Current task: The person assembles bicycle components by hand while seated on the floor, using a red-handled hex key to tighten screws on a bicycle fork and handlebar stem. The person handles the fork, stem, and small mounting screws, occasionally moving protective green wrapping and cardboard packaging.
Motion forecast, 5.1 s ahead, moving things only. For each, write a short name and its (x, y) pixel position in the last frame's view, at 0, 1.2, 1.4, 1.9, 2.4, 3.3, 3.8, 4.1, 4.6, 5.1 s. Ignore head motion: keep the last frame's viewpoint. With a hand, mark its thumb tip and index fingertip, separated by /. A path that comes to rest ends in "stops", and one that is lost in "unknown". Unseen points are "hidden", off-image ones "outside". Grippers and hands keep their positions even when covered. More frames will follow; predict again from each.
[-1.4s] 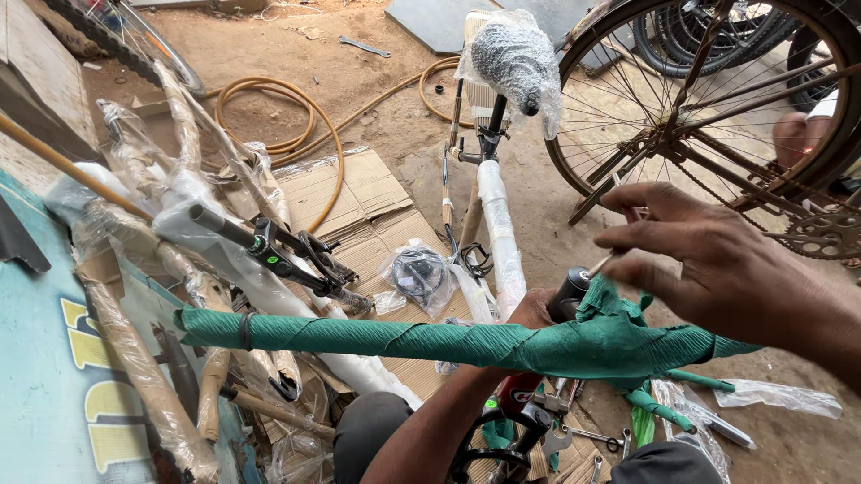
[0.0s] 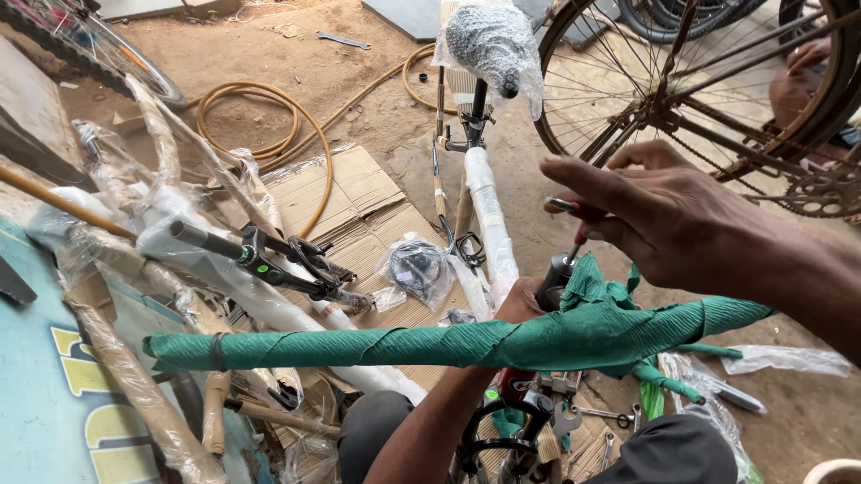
red three-way hex key: (587, 215) (594, 211) (587, 215) (585, 213) (586, 210) (586, 201) (569, 194) (568, 191) (571, 198) (578, 194)
green-wrapped handlebar with stem and fork: (581, 336) (581, 353) (583, 355) (588, 348) (589, 349) (575, 334) (568, 329) (566, 324) stops
left hand: (579, 317)/(574, 301) (577, 324)/(574, 309) (576, 324)/(574, 306) (580, 322)/(581, 299) (576, 324)/(575, 303) (569, 314)/(562, 302) (561, 307)/(549, 297) (559, 306)/(551, 294) (561, 304)/(555, 294) (564, 303)/(559, 292)
right hand: (582, 237)/(552, 182) (593, 193)/(551, 152) (585, 203)/(544, 161) (587, 189)/(547, 142) (606, 197)/(556, 147) (600, 204)/(561, 149) (601, 176)/(572, 148) (579, 164)/(550, 115) (590, 202)/(554, 138) (598, 167)/(551, 125)

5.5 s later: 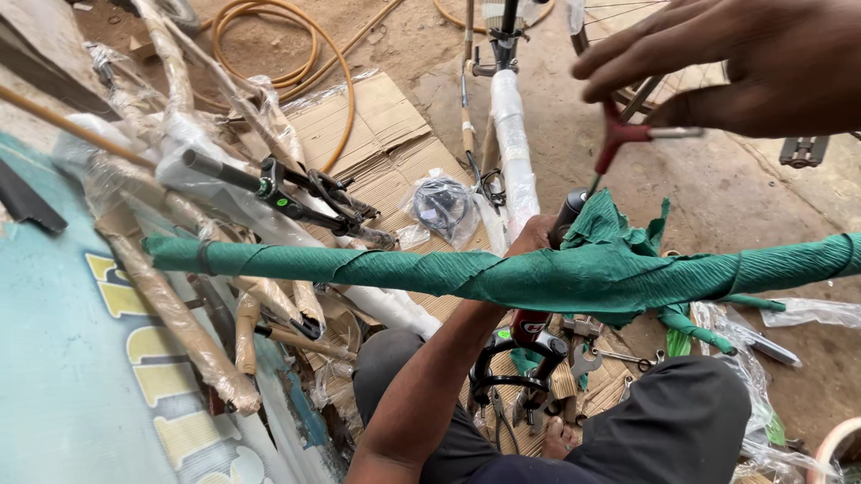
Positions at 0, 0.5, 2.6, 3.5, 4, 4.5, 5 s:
red three-way hex key: (616, 132) (590, 127) hidden hidden (652, 110) (598, 102) (645, 104)
green-wrapped handlebar with stem and fork: (592, 276) (579, 267) (568, 242) (647, 285) (634, 263) (623, 279) (631, 282)
left hand: (584, 258)/(585, 241) (575, 250)/(568, 242) (145, 259)/(200, 228) (298, 228)/(342, 251) (515, 196)/(532, 176) (599, 200)/(615, 182) (616, 235)/(631, 183)
right hand: (647, 114)/(591, 87) (613, 178)/(626, 139) unknown

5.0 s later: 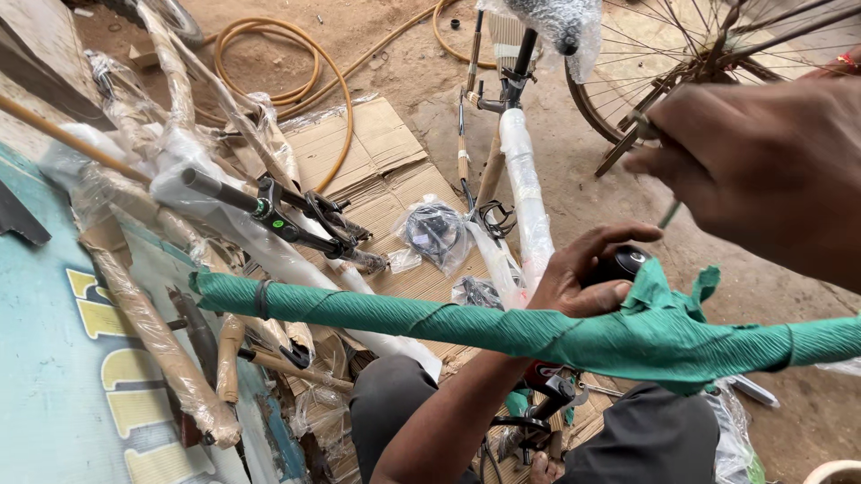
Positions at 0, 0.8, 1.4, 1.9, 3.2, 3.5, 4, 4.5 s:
red three-way hex key: (666, 168) (665, 207) (675, 206) (685, 205) (668, 203) (679, 200) (668, 206) (658, 212)
green-wrapped handlebar with stem and fork: (643, 340) (668, 338) (656, 298) (654, 316) (653, 318) (658, 303) (615, 293) (625, 302)
left hand: (630, 293)/(644, 239) (659, 261)/(656, 247) (651, 236)/(654, 223) (642, 270)/(647, 228) (651, 243)/(651, 241) (657, 232)/(658, 230) (628, 220)/(626, 215) (644, 235)/(642, 220)
right hand: (639, 171)/(676, 153) (649, 214)/(656, 168) (669, 197)/(719, 183) (650, 219)/(672, 187) (687, 202)/(679, 185) (693, 198)/(681, 197) (631, 188)/(684, 219) (648, 194)/(660, 178)

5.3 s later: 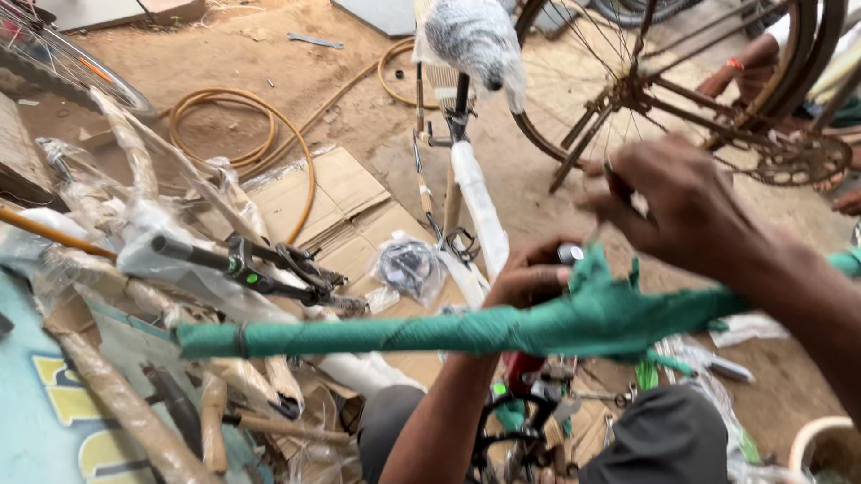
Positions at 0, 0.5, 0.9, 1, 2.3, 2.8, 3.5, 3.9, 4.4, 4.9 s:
red three-way hex key: (613, 186) (635, 214) (626, 209) (612, 196) (603, 222) (610, 226) (623, 211) (601, 207) (592, 205) (590, 214)
green-wrapped handlebar with stem and fork: (595, 323) (620, 338) (621, 336) (624, 340) (610, 334) (600, 324) (608, 343) (614, 333) (623, 342) (613, 340)
left hand: (564, 274)/(588, 251) (557, 269)/(594, 260) (576, 282)/(598, 262) (580, 281)/(599, 258) (588, 276)/(599, 259) (571, 276)/(561, 243) (564, 263)/(590, 261) (591, 271)/(612, 266) (622, 274)/(620, 269) (610, 273)/(609, 273)
right hand: (590, 211)/(621, 198) (603, 231)/(609, 197) (600, 232)/(626, 199) (597, 227)/(640, 206) (595, 249)/(608, 239) (590, 248)/(596, 223) (600, 236)/(613, 218) (586, 231)/(605, 221) (571, 206)/(608, 208) (564, 199)/(596, 207)

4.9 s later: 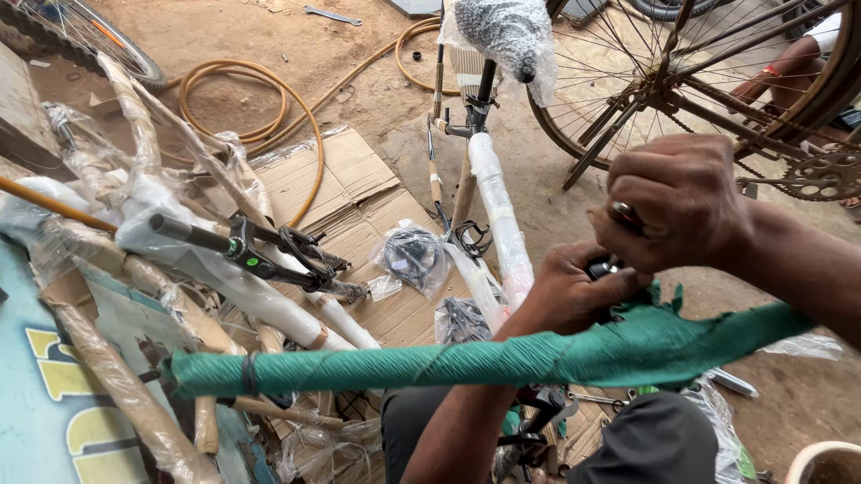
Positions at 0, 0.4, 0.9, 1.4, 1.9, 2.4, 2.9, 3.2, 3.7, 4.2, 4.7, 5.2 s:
red three-way hex key: (624, 219) (610, 220) (602, 220) (624, 195) (627, 214) (628, 217) (626, 211) (623, 212) (635, 218) stops
green-wrapped handlebar with stem and fork: (638, 348) (592, 330) (605, 329) (621, 337) (625, 345) (635, 343) (634, 349) (633, 351) (635, 351) stops
left hand: (639, 280)/(637, 279) (589, 267)/(593, 254) (609, 263)/(606, 263) (586, 289)/(612, 262) (594, 295)/(620, 270) (595, 293)/(623, 269) (585, 273)/(625, 269) (584, 272)/(625, 268) (587, 273)/(625, 269) (585, 270)/(626, 267) (567, 258)/(612, 249) (588, 245)/(626, 268)
right hand: (597, 203)/(630, 213) (554, 264)/(576, 196) (635, 226)/(650, 250) (609, 217)/(615, 151) (645, 203)/(612, 174) (627, 226)/(566, 141) (623, 220)/(562, 146) (627, 223)/(575, 154) (684, 194)/(600, 192) (661, 244)/(613, 192) (649, 244)/(613, 196) (637, 247)/(621, 206)

